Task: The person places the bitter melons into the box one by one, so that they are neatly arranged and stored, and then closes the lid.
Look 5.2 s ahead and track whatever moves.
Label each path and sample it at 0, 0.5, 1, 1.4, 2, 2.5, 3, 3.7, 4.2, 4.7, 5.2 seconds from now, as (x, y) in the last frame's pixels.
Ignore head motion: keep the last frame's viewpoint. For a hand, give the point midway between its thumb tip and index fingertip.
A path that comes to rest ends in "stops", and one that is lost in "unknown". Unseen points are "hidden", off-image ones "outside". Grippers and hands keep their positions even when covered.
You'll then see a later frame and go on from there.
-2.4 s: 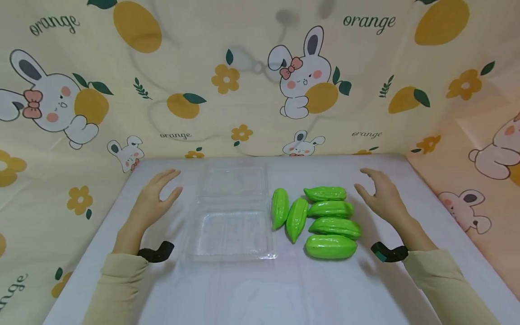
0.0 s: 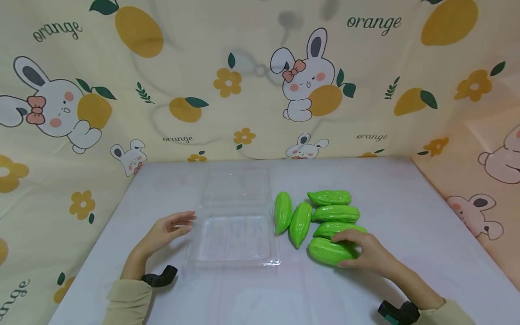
green bitter melon: (332, 252) (332, 252) (331, 246) (325, 239) (314, 228) (305, 227) (295, 225) (279, 225) (268, 225) (253, 223) (243, 223)
right hand: (339, 253) (338, 253) (338, 246) (333, 236) (323, 224) (314, 219) (305, 218) (290, 216) (278, 215) (264, 214) (253, 216)

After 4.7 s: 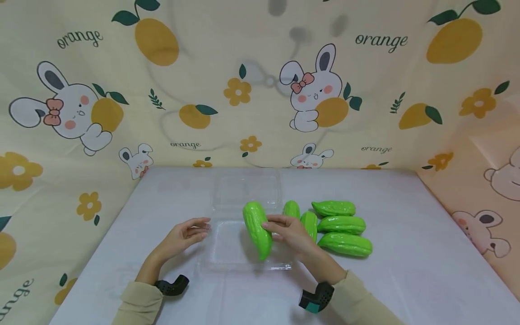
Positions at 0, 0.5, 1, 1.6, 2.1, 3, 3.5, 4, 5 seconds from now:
green bitter melon: (258, 230) (248, 230) (242, 228) (232, 230) (223, 233) (221, 237) (222, 237) stops
right hand: (269, 221) (257, 222) (251, 221) (239, 224) (231, 228) (228, 235) (229, 236) (238, 236) (253, 238)

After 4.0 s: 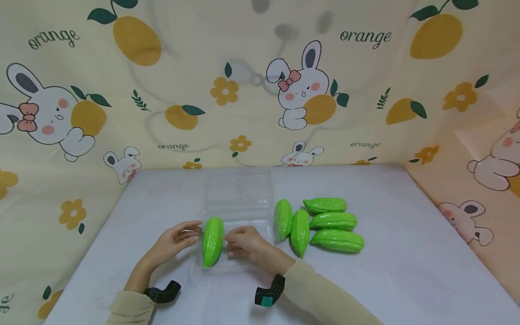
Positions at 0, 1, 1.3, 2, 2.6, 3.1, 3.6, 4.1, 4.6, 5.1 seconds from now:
right hand: (230, 238) (245, 239) (251, 238) (267, 234) (282, 229) (302, 224) (320, 227) (346, 228) (364, 229) (368, 233)

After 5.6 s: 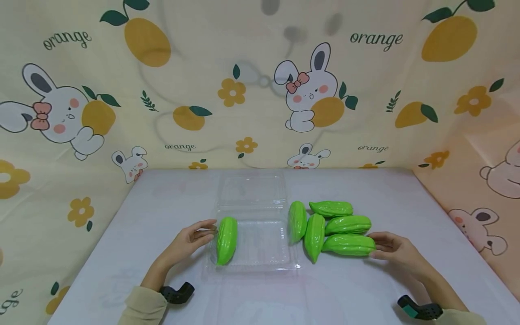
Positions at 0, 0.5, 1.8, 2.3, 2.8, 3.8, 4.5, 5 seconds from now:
green bitter melon: (349, 245) (350, 245) (356, 235) (351, 227) (341, 227) (319, 228) (307, 228) (300, 228)
right hand: (373, 243) (371, 244) (379, 232) (371, 224) (364, 221) (339, 218) (327, 218) (320, 217)

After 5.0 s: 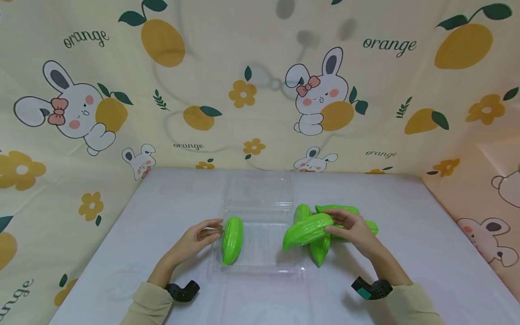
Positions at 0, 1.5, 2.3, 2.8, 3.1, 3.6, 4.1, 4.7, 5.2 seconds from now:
green bitter melon: (309, 230) (290, 228) (277, 231) (268, 234) (263, 236) (259, 236) (256, 239) stops
right hand: (327, 220) (307, 214) (292, 215) (282, 216) (276, 217) (269, 216) (262, 219) (261, 222) (262, 224)

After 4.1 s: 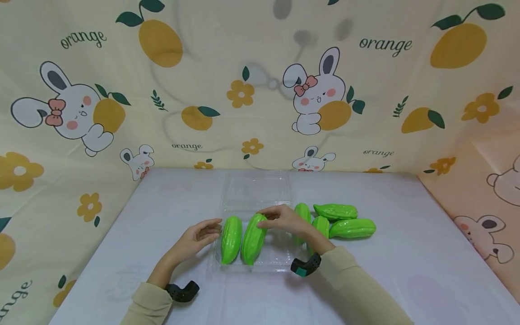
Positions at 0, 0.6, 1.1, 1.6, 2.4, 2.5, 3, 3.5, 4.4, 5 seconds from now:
right hand: (261, 219) (259, 221) (261, 223) (262, 226) (267, 225) (267, 224) (274, 222) (282, 220) (300, 222) (317, 226)

